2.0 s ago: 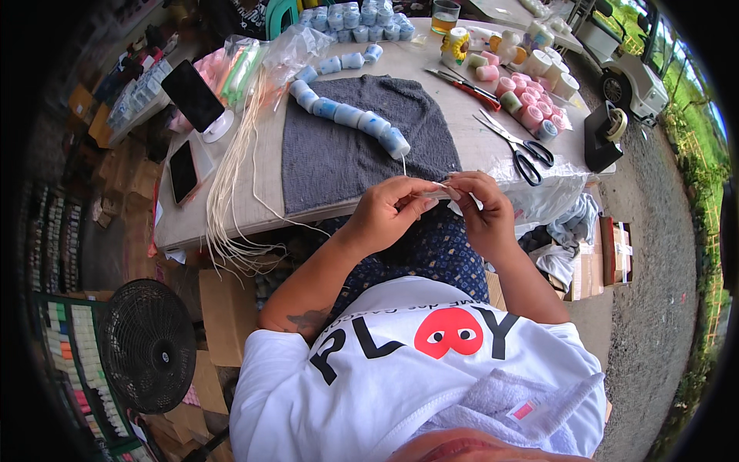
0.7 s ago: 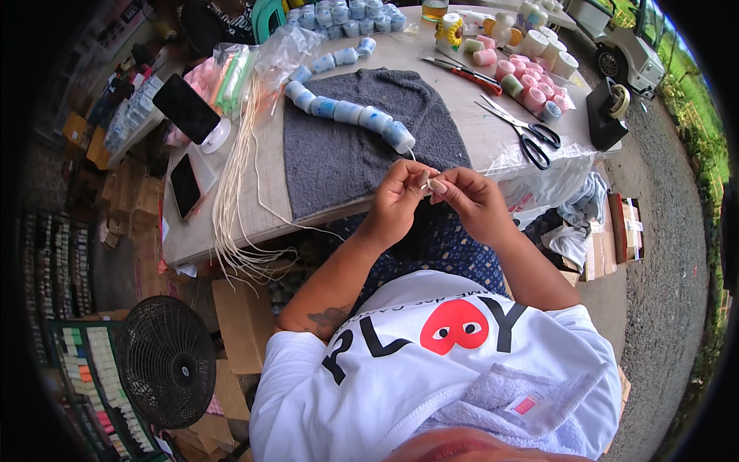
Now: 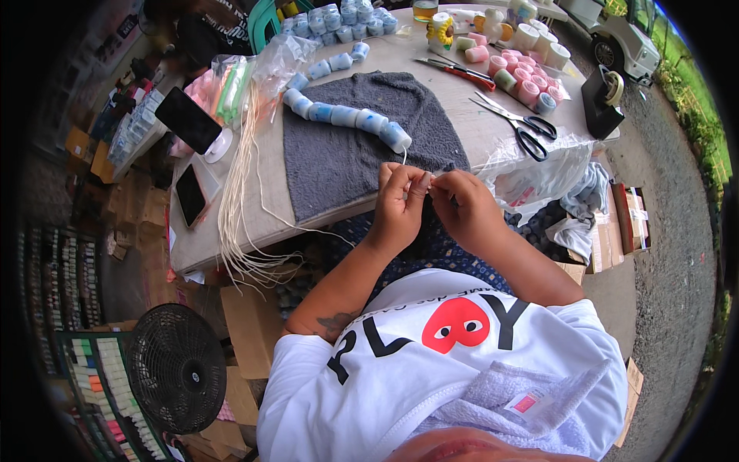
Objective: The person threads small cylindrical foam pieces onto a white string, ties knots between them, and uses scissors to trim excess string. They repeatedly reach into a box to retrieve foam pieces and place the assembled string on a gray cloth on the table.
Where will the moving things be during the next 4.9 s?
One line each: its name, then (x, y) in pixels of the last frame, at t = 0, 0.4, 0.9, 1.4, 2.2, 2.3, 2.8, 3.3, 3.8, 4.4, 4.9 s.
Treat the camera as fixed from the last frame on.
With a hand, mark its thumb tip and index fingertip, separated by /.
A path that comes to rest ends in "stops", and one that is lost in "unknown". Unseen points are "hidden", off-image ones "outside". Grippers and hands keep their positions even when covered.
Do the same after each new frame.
dark-handled scissors: (515, 120) (515, 120) (515, 120) (515, 120) (515, 120) (515, 120) (515, 120) (515, 120) (515, 120) (517, 130) (576, 169)
blue and white cylinder piece: (396, 139) (396, 139) (396, 139) (396, 139) (396, 139) (396, 139) (405, 134) (397, 173) (376, 175) (408, 181) (407, 181)
white threading string: (425, 180) (428, 187) (424, 190) (422, 182) (429, 194) (431, 200) (407, 172) (389, 159) (377, 167) (382, 148) (374, 150)
left hand: (428, 178)/(426, 180) (430, 180)/(423, 183) (423, 179)/(415, 183) (423, 176)/(414, 183) (423, 190)/(415, 193) (420, 200)/(419, 196) (403, 152)/(412, 120) (418, 185)/(400, 140) (403, 183)/(386, 146) (430, 186)/(414, 156) (429, 184)/(413, 155)
right hand: (433, 196)/(435, 185) (436, 193)/(429, 193) (433, 195)/(429, 190) (440, 199)/(442, 188) (450, 210)/(446, 197) (451, 214)/(447, 202) (467, 173)/(467, 146) (400, 170)/(388, 152) (482, 125)/(484, 96) (529, 156)/(539, 135) (505, 195)/(517, 157)

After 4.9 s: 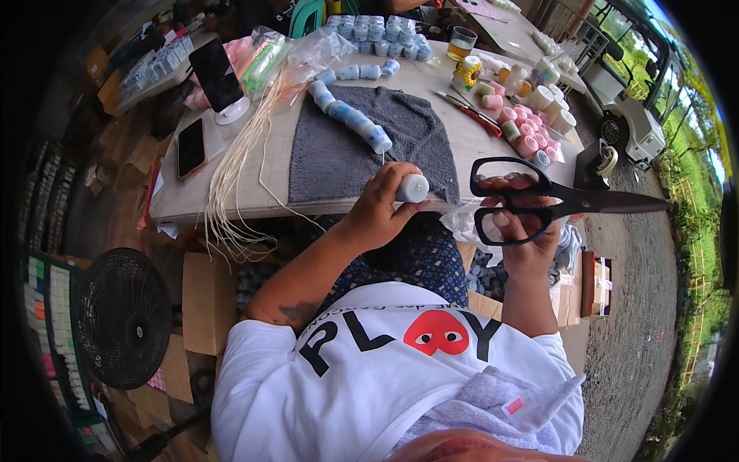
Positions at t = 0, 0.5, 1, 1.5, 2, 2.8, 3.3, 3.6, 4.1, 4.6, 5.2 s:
dark-handled scissors: (559, 201) (545, 188) (563, 217) (482, 190) (372, 225) (380, 217) (487, 148) stops
blue and white cylinder piece: (412, 188) (410, 189) (410, 182) (353, 147) (306, 162) (294, 171) hidden hidden hidden hidden hidden
blue and white cylinder piece: (378, 140) (378, 140) (378, 140) (378, 140) (378, 140) (378, 140) (378, 140) (378, 140) (409, 185) (404, 174) (404, 174)
chain of threaded blue cylinders: (326, 102) (326, 102) (326, 102) (326, 102) (326, 102) (326, 102) (326, 102) (326, 102) (361, 106) (346, 105) (354, 109)
white threading string: (383, 157) (384, 160) (381, 156) (379, 178) (355, 169) (365, 187) (365, 187) (374, 177) (452, 226) (443, 195) (445, 211)
left hand: (423, 201)/(418, 171) (421, 205)/(415, 174) (424, 198)/(415, 169) (371, 149)/(370, 136) (283, 155)/(311, 139) (270, 164)/(294, 148) (255, 309)/(242, 305) (288, 234)/(295, 219) (384, 180)/(389, 136) (375, 149)/(380, 115) (432, 217)/(425, 213)
right hand: (492, 221)/(510, 192) (481, 215)/(499, 184) (478, 217)/(496, 187) (447, 225)/(441, 201) (394, 241)/(374, 260) (377, 232)/(393, 247) (416, 190)/(409, 161) (378, 194)/(372, 190) (492, 278)/(480, 274) (457, 210)/(452, 207) (444, 224)/(443, 213)

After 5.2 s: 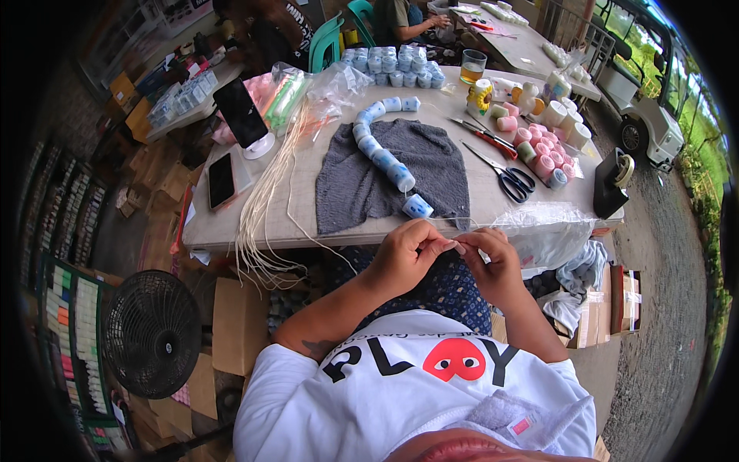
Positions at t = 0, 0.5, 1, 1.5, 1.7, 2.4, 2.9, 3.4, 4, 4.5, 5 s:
blue and white cylinder piece: (418, 208) (418, 208) (418, 208) (418, 208) (418, 208) (418, 208) (418, 208) (418, 208) (418, 208) (419, 213) (384, 205)
white threading string: (453, 240) (452, 238) (456, 233) (446, 232) (440, 229) (435, 228) (435, 224) (429, 217) (424, 257) (422, 250) (374, 219)
left hand: (447, 245)/(439, 242) (446, 241)/(461, 202) (449, 236)/(448, 234) (440, 227)/(437, 223) (441, 220)/(443, 218) (435, 219)/(438, 220) (434, 219)/(430, 221) (428, 216)/(422, 221) (418, 256)/(409, 258) (410, 216)/(429, 194) (403, 223)/(384, 176)
right hand: (459, 251)/(458, 240) (463, 246)/(462, 235) (461, 245)/(460, 237) (456, 240)/(453, 232) (448, 240)/(443, 232) (448, 232)/(434, 224) (441, 239)/(442, 230) (448, 236)/(450, 219) (441, 269)/(439, 262) (467, 274)/(465, 261) (402, 199)/(395, 190)

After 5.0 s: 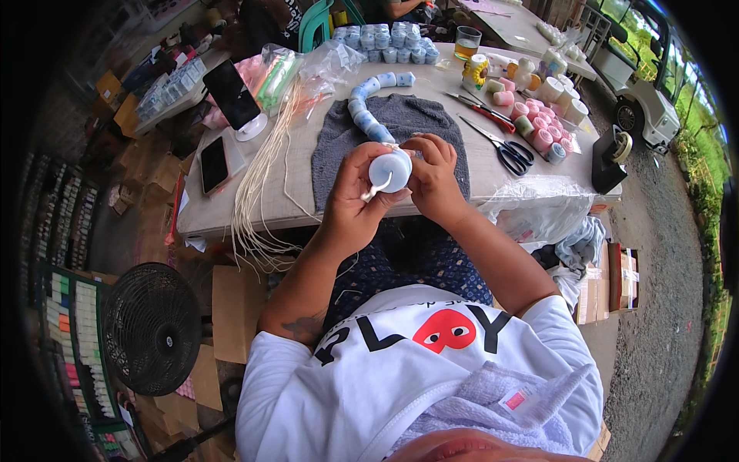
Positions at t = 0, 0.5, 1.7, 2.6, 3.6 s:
dark-handled scissors: (500, 146) (501, 144) (540, 139) (493, 188) (486, 164)
blue and white cylinder piece: (389, 172) (385, 173) (416, 188) (422, 192) (408, 190)
white threading string: (376, 189) (424, 161) (434, 179) (433, 187) (422, 189)
left hand: (406, 194)/(385, 146) (416, 188)/(394, 162) (434, 196)/(419, 176) (438, 199)/(422, 179) (425, 193)/(410, 173)
right hand: (401, 172)/(395, 162) (509, 161)/(510, 145) (523, 178)/(527, 137) (460, 219)/(486, 168) (456, 196)/(465, 156)

